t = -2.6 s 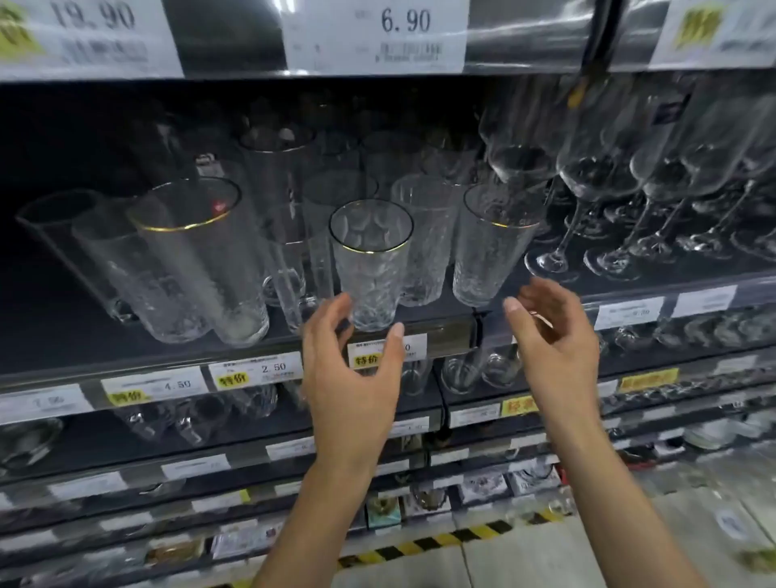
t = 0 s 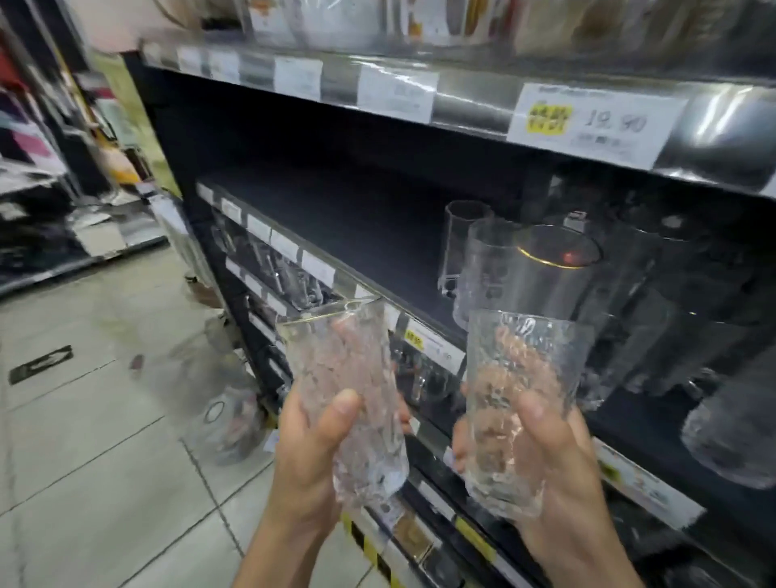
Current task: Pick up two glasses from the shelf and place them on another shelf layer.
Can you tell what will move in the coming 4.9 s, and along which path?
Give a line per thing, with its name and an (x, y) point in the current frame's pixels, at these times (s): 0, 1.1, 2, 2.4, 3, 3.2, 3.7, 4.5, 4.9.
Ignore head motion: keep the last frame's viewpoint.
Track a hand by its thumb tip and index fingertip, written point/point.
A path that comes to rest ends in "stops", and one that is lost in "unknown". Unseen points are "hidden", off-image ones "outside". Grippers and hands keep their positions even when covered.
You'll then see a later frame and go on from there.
diamond-patterned glass tumbler: (348, 402) (174, 220) (224, 152) (242, 150) (286, 142) (294, 138) (307, 136) (318, 132) (324, 132)
tapered hammered glass tumbler: (521, 412) (206, 194) (243, 159) (259, 158) (303, 148) (314, 145) (330, 141) (335, 138) (340, 136)
left hand: (361, 404)/(356, 355) (158, 197)/(193, 213) (238, 151)/(249, 148) (260, 160)/(256, 152) (292, 159)/(295, 149) (299, 154)/(303, 147) (311, 155)/(314, 152) (322, 146)/(326, 145) (327, 148)/(330, 148)
right hand: (564, 459)/(506, 351) (204, 195)/(237, 198) (237, 158)/(275, 152) (254, 162)/(284, 152) (296, 166)/(323, 162) (307, 165)/(330, 158) (320, 159)/(345, 160) (329, 158)/(347, 163) (334, 155)/(354, 165)

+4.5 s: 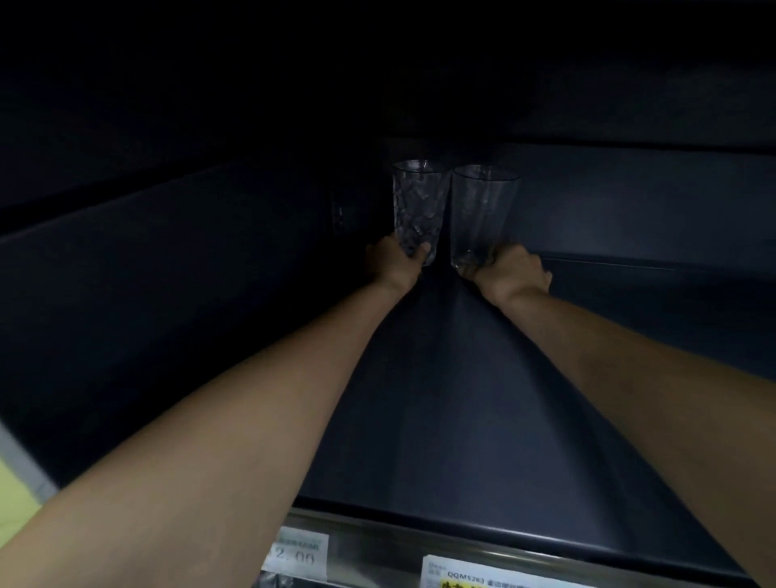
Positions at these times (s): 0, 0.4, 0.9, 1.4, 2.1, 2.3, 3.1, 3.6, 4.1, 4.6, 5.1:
left hand: (426, 239)/(406, 235) (425, 240)/(400, 237) (427, 241)/(395, 241) (429, 241)/(399, 244) (418, 260)/(401, 277) (423, 283)/(406, 294) outside unknown
right hand: (456, 260)/(481, 261) (458, 252)/(488, 261) (460, 252)/(489, 260) (467, 254)/(496, 260) (474, 263)/(491, 278) (497, 284)/(505, 283) unknown

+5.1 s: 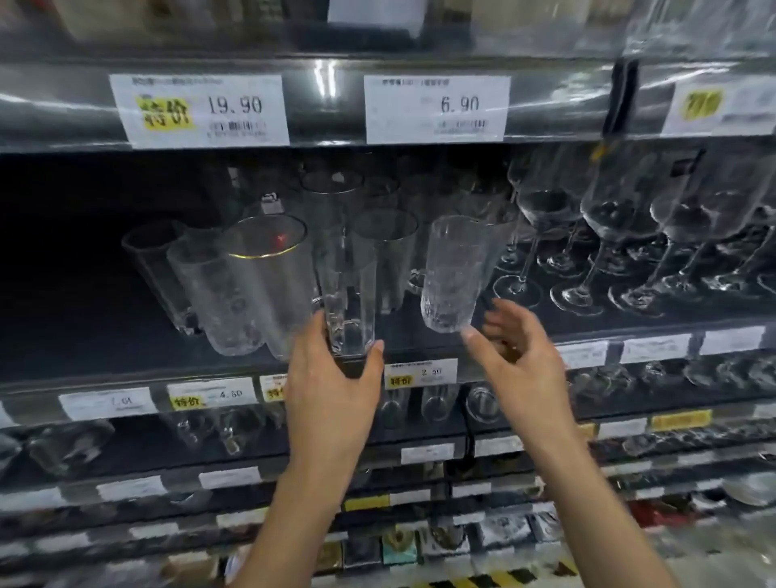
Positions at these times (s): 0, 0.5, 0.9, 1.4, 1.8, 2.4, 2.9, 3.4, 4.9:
clear faceted straight glass: (348, 297) (348, 297) (348, 288) (352, 298) (198, 404) outside outside outside outside
bark-textured glass tumbler: (455, 274) (455, 274) (452, 267) (473, 273) (419, 303) outside outside outside outside
left hand: (380, 336)/(321, 304) (394, 307)/(317, 298) (383, 304)/(314, 298) (391, 311)/(350, 301) (273, 402)/(175, 360) outside outside outside outside
right hand: (464, 328)/(489, 299) (440, 302)/(471, 269) (431, 294)/(465, 265) (440, 314)/(468, 278) (405, 352)/(396, 284) outside outside outside outside

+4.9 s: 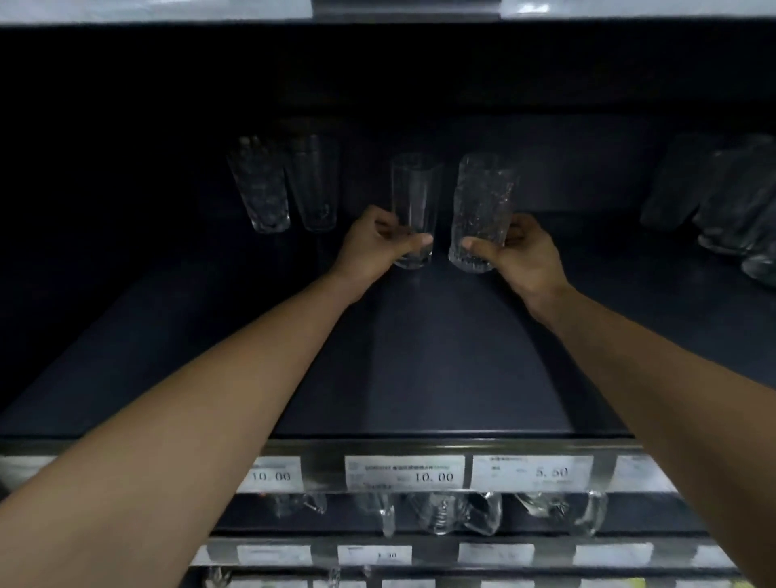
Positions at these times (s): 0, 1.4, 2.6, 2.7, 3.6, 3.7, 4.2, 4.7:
clear faceted straight glass: (415, 211) (421, 181) stops
bark-textured glass tumbler: (483, 212) (467, 183) (473, 184) (474, 184) (471, 191) stops
left hand: (431, 239)/(400, 229) (427, 200)/(407, 190) (424, 199)/(405, 211) (420, 197)/(402, 209) (379, 301)/(385, 299) (376, 317)/(383, 314) (702, 545)/(733, 534) outside
right hand: (464, 240)/(490, 223) (455, 203)/(475, 191) (461, 202)/(485, 191) (460, 204)/(486, 193) (525, 330)/(530, 321) (565, 357)/(568, 337) outside unknown

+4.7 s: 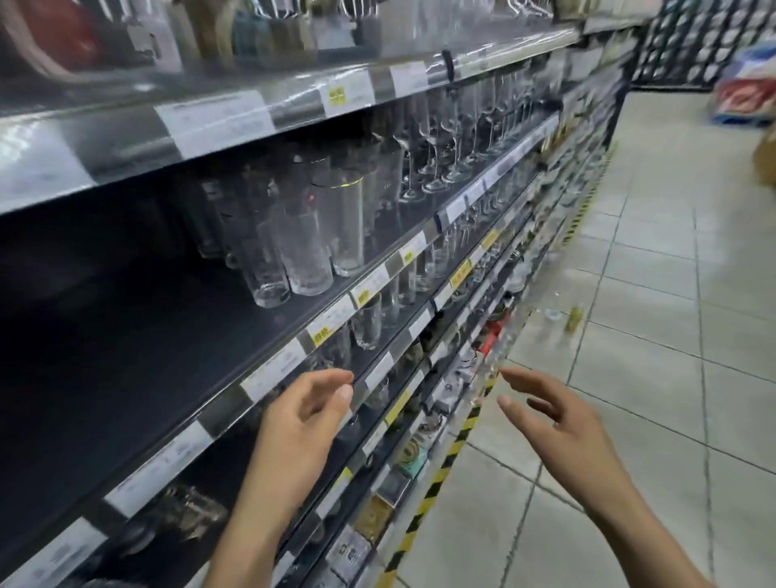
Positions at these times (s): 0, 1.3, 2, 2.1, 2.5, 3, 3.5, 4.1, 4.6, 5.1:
bark-textured glass with red sticker: (302, 246) (302, 246) (304, 236) (305, 236) (325, 232) (377, 263) (431, 400) outside outside hidden
tall gold-rimmed textured glass: (343, 222) (343, 222) (358, 206) (363, 202) (391, 173) (414, 207) (421, 290) (331, 531) outside outside
left hand: (348, 389)/(356, 376) (335, 248)/(286, 255) (337, 236)/(289, 246) (337, 236)/(296, 245) (360, 236)/(322, 230) (412, 230)/(337, 256) (465, 337)/(360, 417) outside unknown
right hand: (497, 397)/(495, 372) (344, 240)/(344, 217) (359, 242)/(360, 216) (362, 237)/(364, 212) (385, 209)/(384, 186) (418, 212)/(389, 199) (442, 286)/(366, 300) (359, 572)/(219, 547) outside outside

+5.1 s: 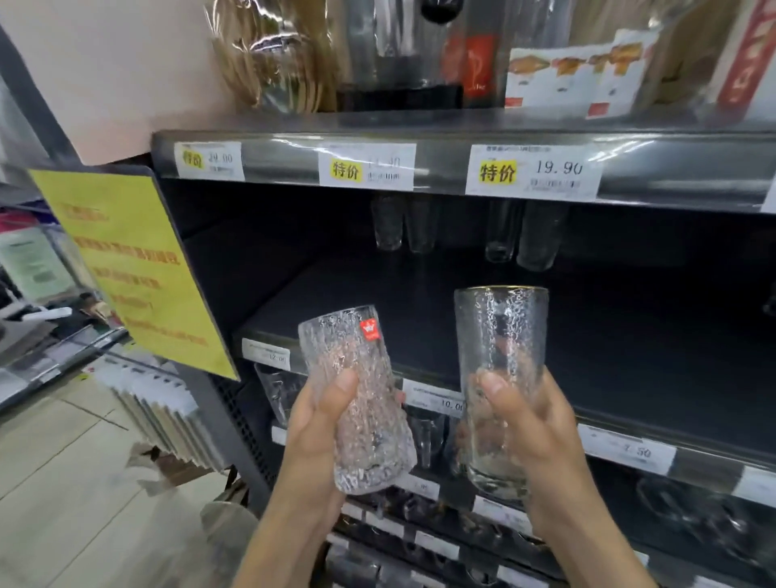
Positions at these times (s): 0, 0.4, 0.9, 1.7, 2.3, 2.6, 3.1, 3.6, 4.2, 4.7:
bark-textured glass with red sticker: (358, 399) (383, 388) (367, 413) (530, 309) (540, 284) (535, 267) (543, 254) stops
tall gold-rimmed textured glass: (502, 390) (519, 397) (479, 451) (646, 328) (635, 285) (615, 263) (597, 241) (594, 234) stops
left hand: (355, 370)/(352, 356) (373, 355)/(370, 339) (338, 372)/(381, 360) (565, 305)/(531, 282) (567, 290)/(532, 259) (554, 272)/(532, 252) (546, 269)/(526, 259) (545, 267)/(529, 258) (542, 262)/(529, 254) (541, 263)/(527, 256)
right hand: (477, 373)/(492, 350) (495, 383)/(529, 351) (460, 441)/(527, 396) (614, 317)/(640, 305) (604, 296)/(642, 270) (587, 284)/(614, 268) (574, 267)/(594, 259) (575, 259)/(598, 257) (580, 255)/(596, 254) (583, 255)/(589, 261)

